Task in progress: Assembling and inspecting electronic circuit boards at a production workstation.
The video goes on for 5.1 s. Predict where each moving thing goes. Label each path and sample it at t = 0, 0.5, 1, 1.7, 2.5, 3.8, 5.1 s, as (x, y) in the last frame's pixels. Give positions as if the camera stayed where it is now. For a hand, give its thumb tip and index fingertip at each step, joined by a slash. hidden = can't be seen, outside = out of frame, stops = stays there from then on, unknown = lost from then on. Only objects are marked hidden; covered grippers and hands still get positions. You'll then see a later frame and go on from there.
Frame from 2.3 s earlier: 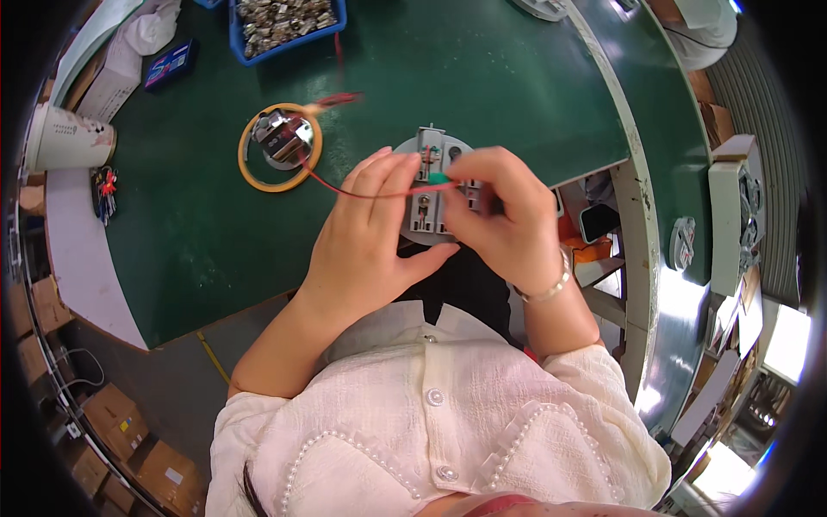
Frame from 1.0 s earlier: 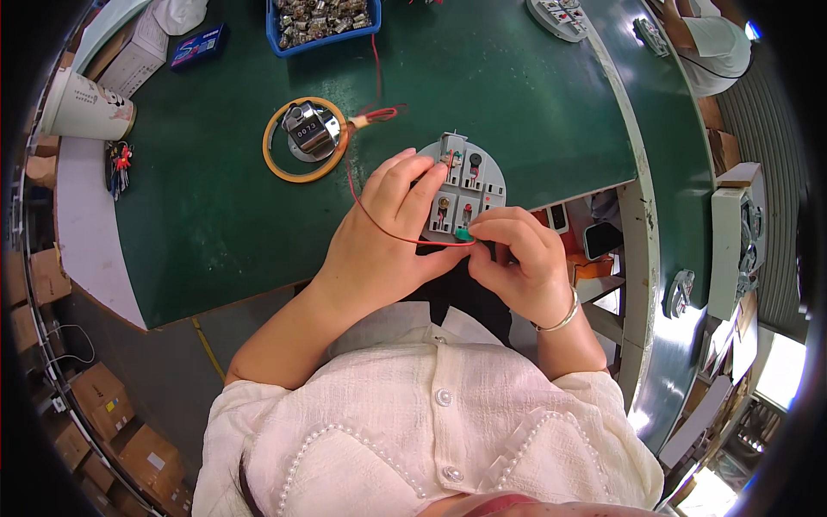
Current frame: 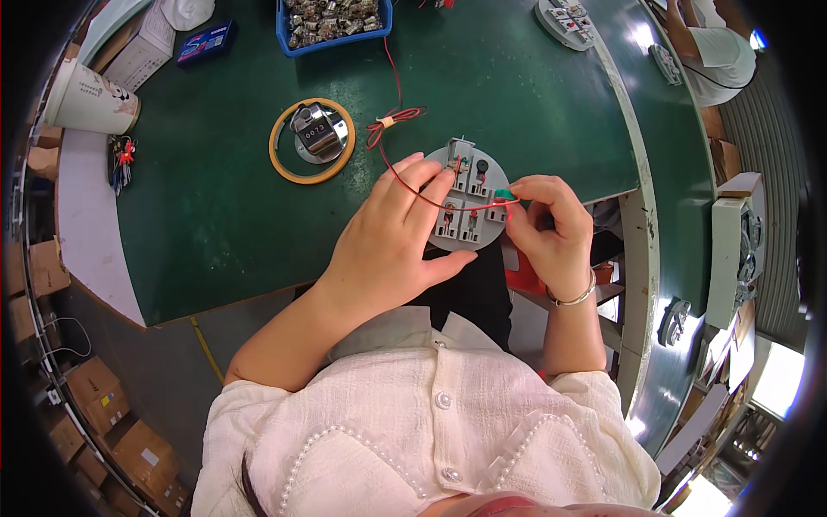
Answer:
green test connector with red wire: (503, 195) (495, 214) (374, 248) stops
round gray circuit board assembly: (464, 198) (463, 198) (473, 205) (692, 173) (713, 268) stops
round gray circuit board assembly: (566, 22) (566, 22) (566, 22) (566, 22) (566, 22) (458, 202) (410, 196)
round gray circuit board assembly: hidden hidden hidden outside outside (622, 186) (570, 183)
thin screwdriver with red handle: hidden hidden (565, 277) hidden hidden hidden (539, 287)
left hand: (460, 252)/(450, 172) (458, 252)/(449, 171) (409, 255)/(401, 187) (351, 180)/(305, 116) (324, 188)/(274, 111) (466, 250)/(472, 197) (371, 237)/(348, 150)
right hand: (515, 208)/(517, 191) (508, 226)/(510, 212) (462, 258)/(470, 211) (671, 161)/(681, 164) outside (591, 217)/(607, 193) (598, 231)/(584, 197)

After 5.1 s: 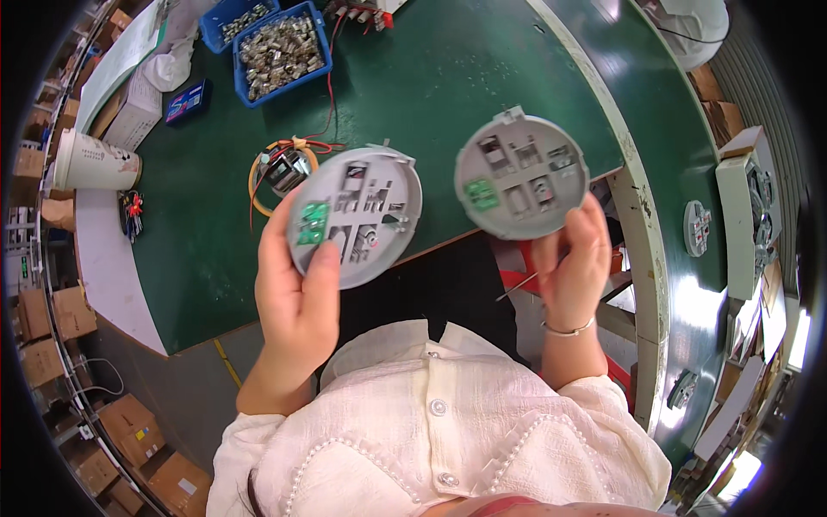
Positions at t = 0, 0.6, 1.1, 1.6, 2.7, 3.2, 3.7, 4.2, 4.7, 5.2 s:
green test connector with red wire: (329, 267) (329, 267) (378, 227) (424, 192) (408, 207) (430, 233) (457, 189) (456, 213) (455, 212) (480, 196)
round gray circuit board assembly: (354, 217) (382, 210) (382, 210) (392, 205) (389, 200) (392, 203) (400, 202) stops
round gray circuit board assembly: (521, 176) (493, 166) (493, 157) stops
left hand: (331, 258)/(300, 185) (371, 278)/(349, 232) (376, 271)/(378, 271) (414, 258)/(388, 182) (427, 253)/(382, 159) (424, 253)/(389, 162) (425, 257)/(406, 181) stops
right hand: (570, 219)/(552, 188) (487, 228)/(478, 197) (397, 289)/(379, 252) (436, 211)/(426, 178) (429, 222)/(415, 197) (447, 245)/(430, 224) (476, 203)/(462, 180) (480, 220)/(461, 199) (478, 223)/(458, 201) (504, 200)/(485, 176)

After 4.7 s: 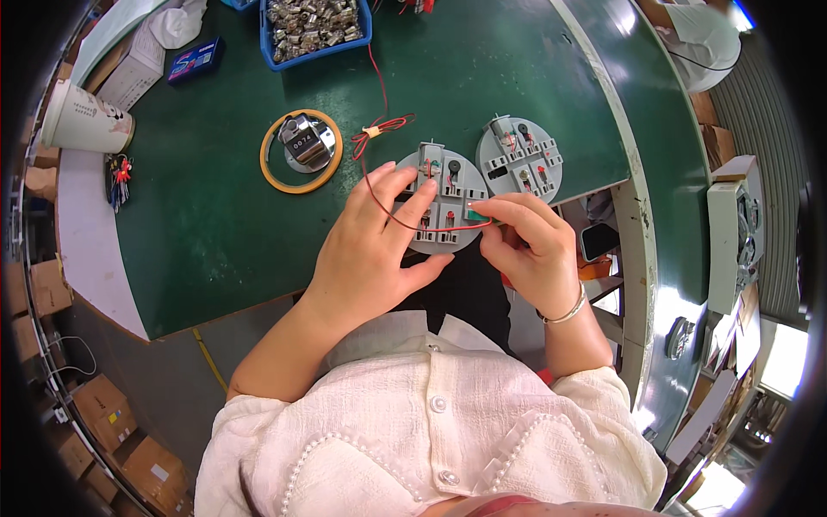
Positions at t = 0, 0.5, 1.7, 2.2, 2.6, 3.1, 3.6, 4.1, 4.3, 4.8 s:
green test connector with red wire: (474, 215) (501, 202) (498, 161) (494, 176) (494, 176) (494, 176) (484, 163) (457, 211) (474, 208) (512, 179)
round gray circuit board assembly: (439, 202) (441, 202) (453, 268) (464, 315) (684, 175) (674, 238) stops
round gray circuit board assembly: (519, 162) (519, 162) (501, 175) (494, 187) (494, 187) (494, 187) (468, 176) stops
left hand: (433, 255)/(436, 183) (433, 255)/(433, 184) (430, 317)/(421, 265) (464, 365)/(453, 354) (346, 179)/(304, 114) (437, 290)/(450, 253) (459, 231)/(448, 171) (460, 229)/(448, 173) (460, 230)/(452, 172) (466, 228)/(475, 174)
right hand: (493, 227)/(480, 204) (524, 209)/(511, 184) (518, 199)/(519, 147) (493, 310)/(477, 236) (693, 183)/(694, 177) (586, 186)/(586, 152) (489, 182)/(489, 158) (470, 222)/(461, 203) (481, 222)/(473, 202) (518, 196)/(511, 172)

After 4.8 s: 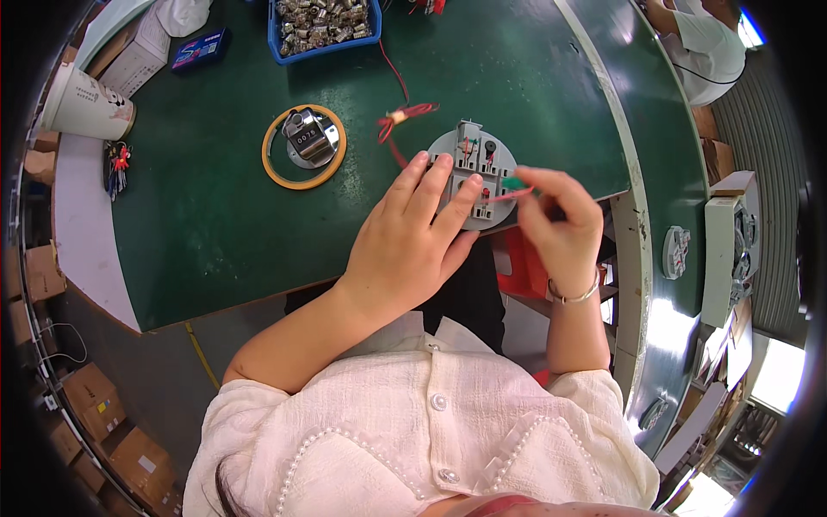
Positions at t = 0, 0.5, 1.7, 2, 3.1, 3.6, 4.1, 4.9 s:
green test connector with red wire: (513, 184) (526, 178) (441, 244) (441, 244) (441, 244) (441, 244) (441, 244) hidden
round gray circuit board assembly: (470, 180) (474, 177) (484, 173) (544, 157) (704, 237) stops
left hand: (464, 231)/(477, 177) (467, 229)/(479, 178) (438, 250)/(444, 199) (335, 248)/(330, 216) (279, 173)/(252, 127) (282, 249)/(266, 213) (301, 249)/(286, 217) (468, 267)/(440, 168)
right hand: (519, 201)/(512, 177) (531, 193)/(527, 168) (483, 231)/(476, 198) (526, 208)/(537, 171) (734, 277)/(742, 291) (733, 274)/(738, 295) (743, 298)/(741, 306) (571, 177)/(546, 166)

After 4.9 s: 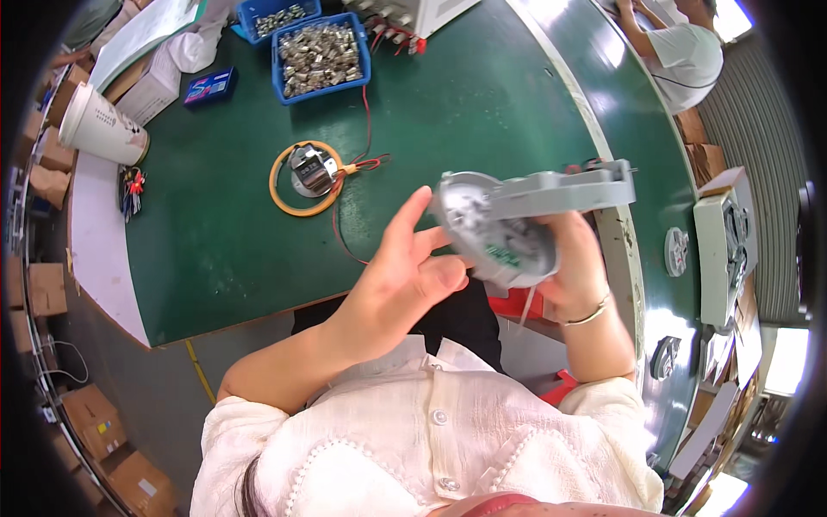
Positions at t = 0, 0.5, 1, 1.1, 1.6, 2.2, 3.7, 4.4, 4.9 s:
round gray circuit board assembly: (494, 235) (429, 237) (443, 256) (452, 261) (457, 251) (462, 265) (422, 240) (433, 243) (437, 243)
round gray circuit board assembly: (561, 191) (485, 192) (493, 208) (496, 209) (509, 185) (517, 199) (489, 172) stops
thin screwdriver with red handle: (529, 304) (492, 298) hidden hidden hidden hidden (548, 285) (496, 271) (504, 270)
left hand: (451, 274)/(424, 193) (406, 250)/(380, 185) (406, 258)/(393, 194) (413, 258)/(403, 198) (420, 256)/(409, 201) (422, 260)/(422, 215) (390, 228)/(383, 182) (404, 235)/(398, 187) (409, 238)/(400, 189)
right hand: (544, 193)/(521, 186) (505, 209)/(482, 221) (528, 217)/(507, 217) (527, 219)/(516, 215) (540, 212)/(535, 203) (552, 217)/(549, 204) (682, 363)/(615, 377) (640, 379)/(567, 375) (648, 372)/(574, 374)

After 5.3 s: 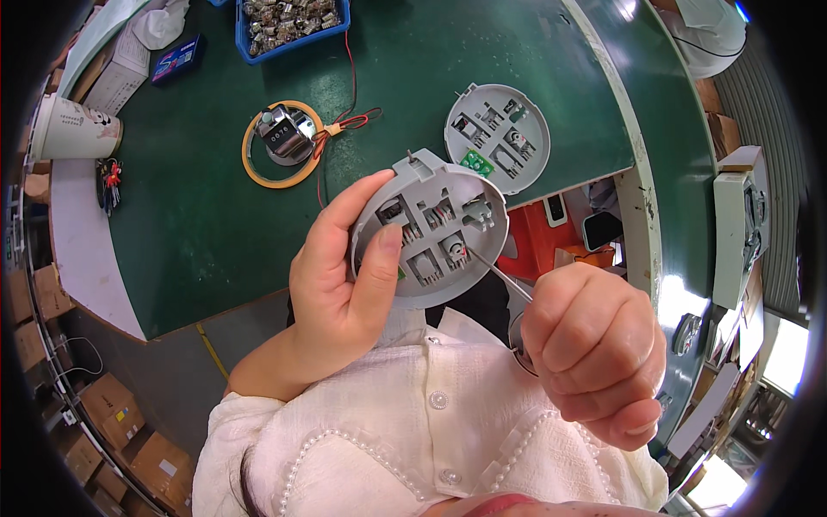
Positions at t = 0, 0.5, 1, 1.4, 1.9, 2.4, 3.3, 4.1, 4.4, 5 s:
green test connector with red wire: hidden hidden (433, 232) (433, 232) (472, 201) (443, 265) (428, 193) stops
round gray circuit board assembly: (429, 235) (396, 192) (253, 254) (273, 269) (345, 238) (386, 202) (409, 207) (402, 211) (401, 208) hidden
round gray circuit board assembly: (496, 138) (496, 138) (568, 144) (472, 131) stops
left hand: (395, 237)/(384, 173) (371, 225)/(333, 133) (236, 282)/(188, 226) (273, 296)/(264, 250) (383, 275)/(383, 230) (418, 277)/(425, 254) (415, 256)/(394, 174) (417, 259)/(381, 159) (418, 258)/(382, 157) unknown
right hand: (649, 431)/(573, 404) (572, 156)/(578, 142) (583, 157)/(600, 134) (482, 227)/(470, 198) (465, 217)/(458, 184) (438, 272)/(422, 243) (446, 206)/(434, 183) stops

